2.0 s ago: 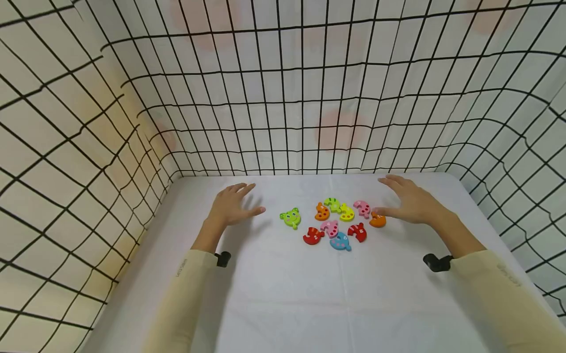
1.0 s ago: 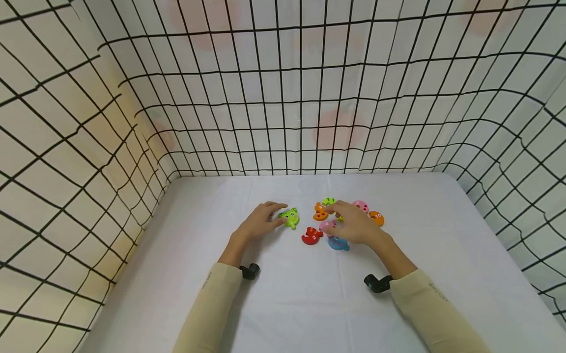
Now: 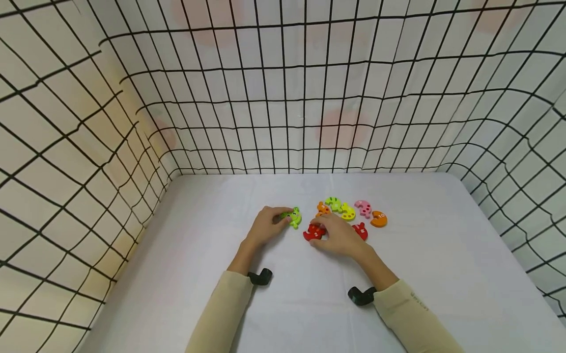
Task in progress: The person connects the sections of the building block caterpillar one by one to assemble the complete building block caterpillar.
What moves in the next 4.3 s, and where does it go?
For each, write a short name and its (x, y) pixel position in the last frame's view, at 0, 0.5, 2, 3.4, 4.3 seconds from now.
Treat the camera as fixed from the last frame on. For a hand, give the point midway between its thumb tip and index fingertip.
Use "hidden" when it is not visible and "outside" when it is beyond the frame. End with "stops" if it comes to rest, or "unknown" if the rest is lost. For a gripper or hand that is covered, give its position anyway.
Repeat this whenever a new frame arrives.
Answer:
red caterpillar block: (314, 232) (307, 228) (302, 228) (296, 227) (295, 227)
orange spotted caterpillar block: (323, 208) (323, 208) (323, 208) (322, 213) (313, 225)
right hand: (314, 233) (306, 228) (303, 225) (322, 214) (312, 224)

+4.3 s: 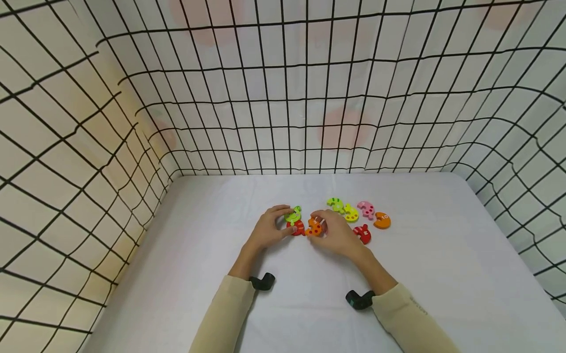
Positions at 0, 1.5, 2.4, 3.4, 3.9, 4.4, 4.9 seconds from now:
orange spotted caterpillar block: (315, 227) (307, 232) (304, 232) stops
pink spotted caterpillar block: hidden hidden (333, 230) (332, 228) (323, 225) (312, 222) (308, 223)
right hand: (314, 226) (307, 230) (334, 229) (333, 228) (323, 226) (313, 223) (308, 224)

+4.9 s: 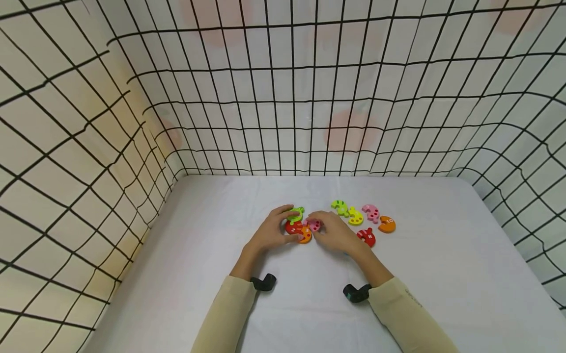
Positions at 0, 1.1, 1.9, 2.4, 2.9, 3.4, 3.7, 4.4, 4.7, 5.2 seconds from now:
lime green caterpillar block: (340, 206) (340, 206) (342, 208) (343, 206) (337, 211) (322, 215) (319, 217) stops
right hand: (313, 226) (332, 219) (344, 209) (346, 208) (340, 213) (326, 217) (322, 218) (323, 220) (323, 220) (345, 229)

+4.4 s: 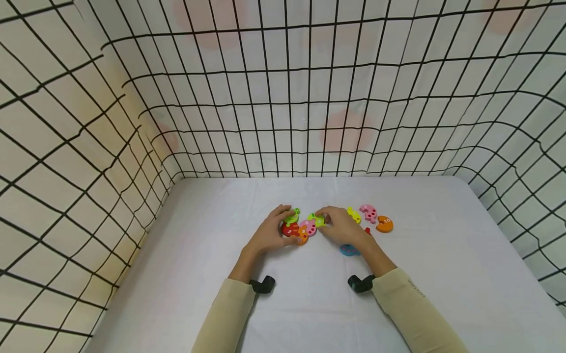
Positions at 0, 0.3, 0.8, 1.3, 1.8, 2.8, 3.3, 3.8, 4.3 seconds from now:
blue caterpillar block: (349, 250) (349, 250) (349, 250) (350, 247) (350, 245) (332, 227) (328, 226) stops
right hand: (320, 221) (321, 221) (343, 230) (352, 246) (351, 246) (331, 226) stops

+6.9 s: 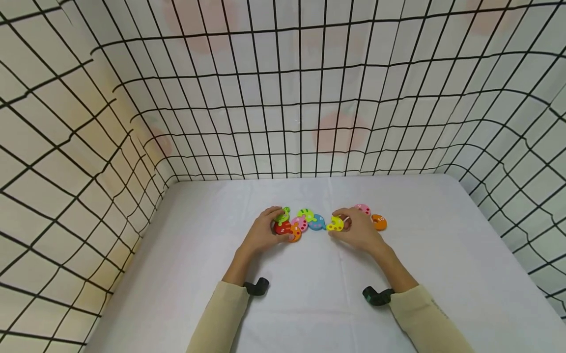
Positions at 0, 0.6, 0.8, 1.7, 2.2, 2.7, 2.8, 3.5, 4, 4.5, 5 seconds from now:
red striped caterpillar block: (361, 234) (361, 234) (361, 234) (361, 234) (360, 236) (360, 236) (360, 236) (351, 224) (340, 219) (333, 218) (332, 220)
right hand: (335, 224) (327, 226) (327, 227) (348, 226) (360, 237) (360, 239) (359, 238) (352, 227) (341, 221) (335, 220) (335, 222)

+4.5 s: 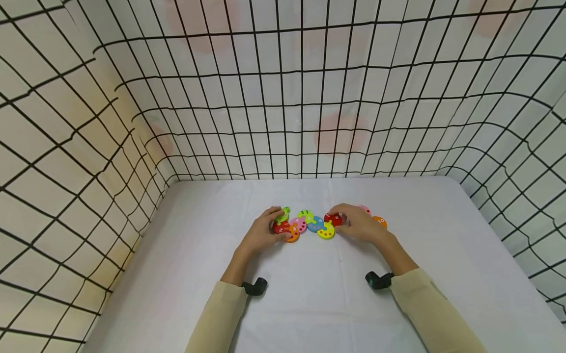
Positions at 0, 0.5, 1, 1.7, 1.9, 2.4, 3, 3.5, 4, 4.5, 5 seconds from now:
pink spotted caterpillar block: (365, 209) (365, 209) (365, 209) (364, 212) (364, 212) (362, 209) (347, 207) (339, 211) stops
right hand: (335, 221) (335, 223) (356, 219) (367, 213) (368, 213) (366, 210) (351, 209) (343, 213) (344, 215) (351, 215) (376, 222)

